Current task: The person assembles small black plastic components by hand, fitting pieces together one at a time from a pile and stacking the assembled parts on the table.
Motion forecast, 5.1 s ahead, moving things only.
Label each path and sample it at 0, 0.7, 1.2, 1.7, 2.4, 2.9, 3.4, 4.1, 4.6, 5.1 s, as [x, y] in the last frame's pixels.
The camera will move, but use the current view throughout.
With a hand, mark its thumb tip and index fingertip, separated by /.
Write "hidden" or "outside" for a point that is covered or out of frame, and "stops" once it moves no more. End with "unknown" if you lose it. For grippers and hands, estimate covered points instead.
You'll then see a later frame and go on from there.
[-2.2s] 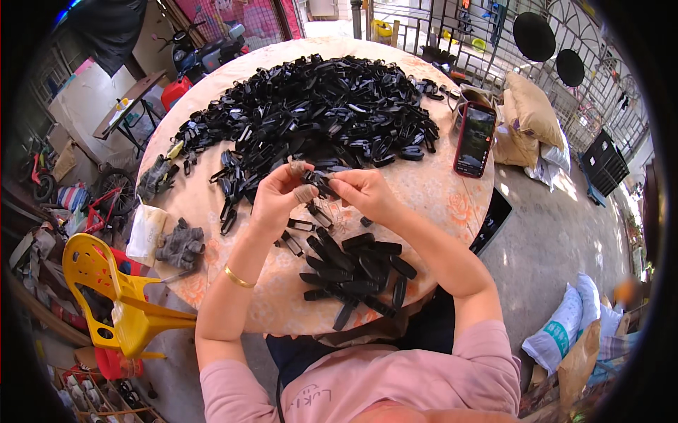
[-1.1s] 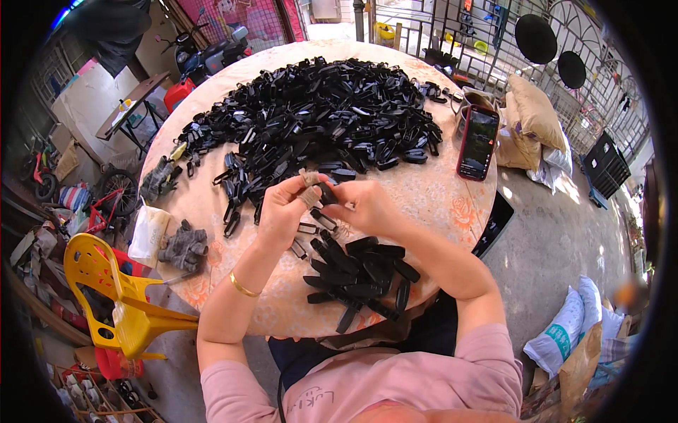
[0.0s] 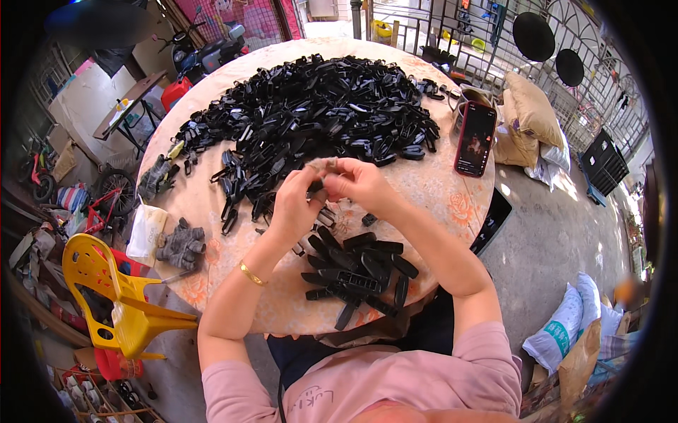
black plastic shell piece: [316, 186] [321, 173] [322, 176] [324, 179] [326, 180] [323, 175] [326, 188] [320, 213] hidden hidden
black plastic shell piece: hidden hidden hidden hidden hidden hidden hidden hidden [304, 172] [323, 190]
black plastic frame clip: hidden hidden hidden hidden hidden hidden hidden hidden [342, 194] [331, 163]
left hand: [323, 193]/[324, 168] [322, 176]/[316, 169] [334, 201]/[347, 192] [320, 180]/[321, 163] [318, 184]/[319, 166] [320, 182]/[320, 168] [314, 186]/[321, 172] [303, 174]/[300, 168] [298, 182]/[301, 166] [313, 187]/[321, 179]
right hand: [328, 173]/[322, 175] [335, 166]/[335, 162] [352, 153]/[350, 135] [334, 182]/[326, 176] [340, 175]/[337, 169] [335, 183]/[340, 177] [322, 202]/[326, 186] [332, 219]/[330, 207] [347, 201]/[331, 181] [342, 170]/[338, 154]

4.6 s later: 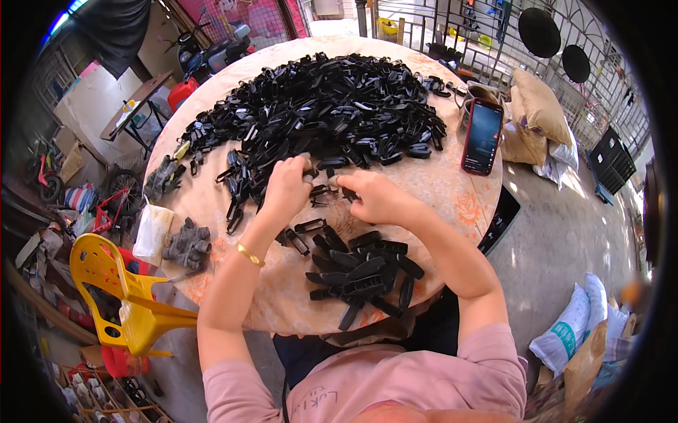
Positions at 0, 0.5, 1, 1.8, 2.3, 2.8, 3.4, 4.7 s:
black plastic shell piece: [311, 171] [330, 190] [323, 183] hidden hidden hidden hidden hidden
black plastic frame clip: [349, 194] [337, 163] [328, 179] hidden hidden hidden hidden hidden
black plastic shell piece: hidden hidden hidden hidden hidden [338, 149] [334, 174] [334, 189]
left hand: [305, 181]/[308, 165] [319, 186]/[327, 178] [312, 185]/[316, 172] [267, 162]/[260, 139] [304, 201]/[302, 196] [320, 163]/[323, 158] [336, 185]/[336, 167] [324, 189]/[330, 177]
right hand: [354, 200]/[338, 181] [349, 169]/[344, 153] [334, 197]/[337, 184] [304, 244]/[288, 226] [337, 200]/[333, 190] [356, 164]/[360, 143] [352, 164]/[347, 158] [332, 205]/[337, 194]

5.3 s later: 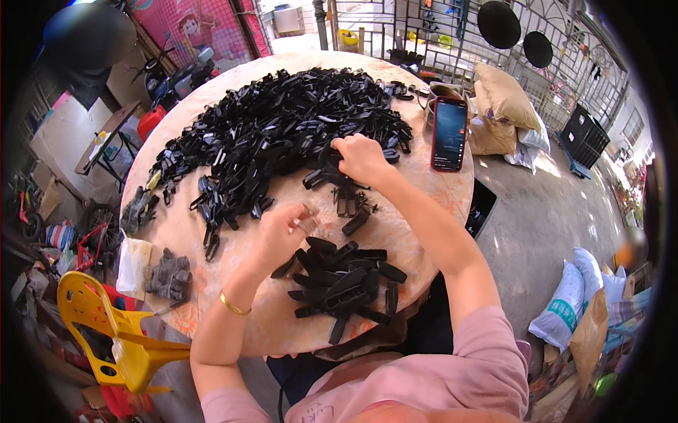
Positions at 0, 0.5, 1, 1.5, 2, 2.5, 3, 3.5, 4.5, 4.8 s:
black plastic shell piece: hidden [285, 188] [284, 198] [290, 186] [286, 190] [292, 200] [321, 245] hidden hidden hidden
black plastic frame clip: hidden hidden [316, 178] [294, 179] [295, 192] hidden hidden hidden hidden hidden
black plastic shell piece: hidden hidden hidden hidden hidden hidden hidden [335, 168] [308, 165] [295, 183]
left hand: [316, 223]/[312, 220] [278, 188]/[286, 179] [293, 198]/[288, 195] [285, 193]/[282, 181] [283, 194]/[284, 181] [285, 199]/[289, 188] [325, 207]/[324, 203] [317, 170]/[321, 165] [304, 179]/[303, 171] [289, 186]/[296, 181]
right hand: [341, 160]/[337, 148] [298, 196]/[293, 158] [310, 185]/[318, 177] [302, 189]/[298, 171] [298, 202]/[296, 187] [291, 217]/[290, 198] [357, 176]/[361, 170] [349, 174]/[345, 166] [318, 165]/[316, 150] [301, 191]/[296, 172]

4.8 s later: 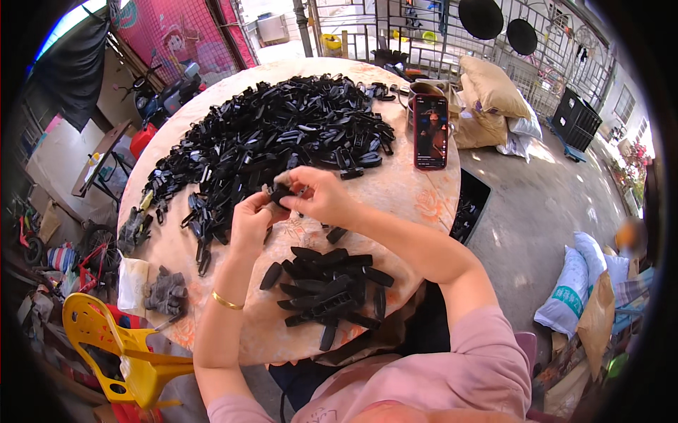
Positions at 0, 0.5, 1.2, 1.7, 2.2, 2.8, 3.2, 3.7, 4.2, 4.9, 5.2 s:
black plastic shell piece: [281, 194] [280, 191] [283, 195] [332, 258] [332, 258] hidden hidden hidden hidden hidden hidden
black plastic shell piece: hidden hidden hidden hidden hidden [312, 159] [277, 189] [279, 196] [282, 201] [304, 242] [304, 242]
left hand: [275, 198]/[282, 192] [271, 194]/[274, 183] [271, 192]/[275, 181] [281, 210]/[276, 189] [280, 192]/[281, 188] [319, 189]/[311, 175] [280, 197]/[266, 178] [276, 197]/[270, 179] [271, 201]/[273, 186] [317, 190]/[311, 184] [310, 192]/[305, 180]
right hand: [285, 201]/[280, 184] [287, 199]/[283, 179] [283, 207]/[289, 192] [304, 203]/[298, 189] [309, 209]/[302, 207] [320, 153]/[314, 145] [292, 198]/[281, 177] [287, 205]/[284, 184] [284, 216]/[285, 201] [344, 180]/[339, 173] [338, 199]/[330, 190]

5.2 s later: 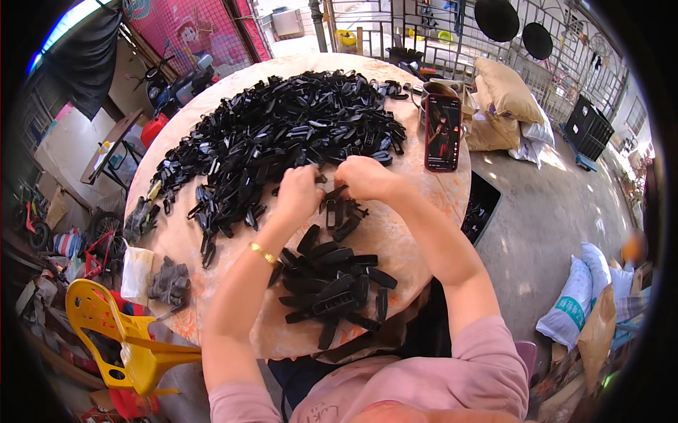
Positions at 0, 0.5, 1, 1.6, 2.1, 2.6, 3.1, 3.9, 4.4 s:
black plastic shell piece: [320, 179] [294, 196] [288, 201] [296, 199] [286, 198] [288, 259] stops
black plastic shell piece: hidden hidden hidden hidden hidden hidden [307, 177] [288, 191] [290, 192]
left hand: [318, 189]/[313, 177] [289, 198]/[295, 183] [287, 201]/[289, 189] [286, 202]/[286, 186] [271, 195]/[273, 183] [295, 234]/[295, 212] [289, 187]/[294, 178] [284, 197]/[281, 178] [281, 195]/[281, 178]
right hand: [346, 197]/[338, 188] [301, 195]/[290, 175] [298, 186]/[290, 171] [294, 188]/[289, 183] [288, 212]/[292, 200] [309, 192]/[304, 180] [320, 185]/[317, 174] [300, 199]/[290, 181] [299, 202]/[296, 185]

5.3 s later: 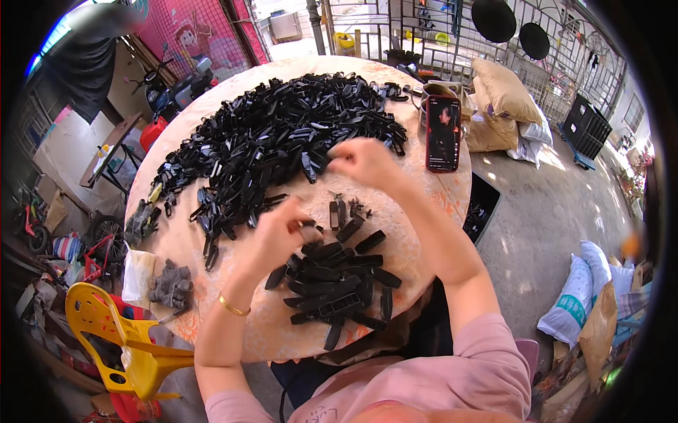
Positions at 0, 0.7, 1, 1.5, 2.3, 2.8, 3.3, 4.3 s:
black plastic shell piece: hidden [347, 187] [351, 187] [282, 212] [293, 200] [290, 203] [295, 220] hidden
left hand: [314, 234]/[309, 204] [335, 193]/[338, 178] [345, 193]/[348, 180] [286, 215]/[285, 201] [288, 205]/[282, 183] [274, 201]/[279, 184] [289, 215]/[287, 186] [323, 180]/[314, 168]
right hand: [337, 170]/[338, 158] [349, 173]/[350, 160] [367, 177]/[368, 163] [323, 176]/[323, 163] [301, 198]/[297, 192] [291, 223]/[289, 201] [324, 194]/[316, 187] [339, 147]/[327, 135]

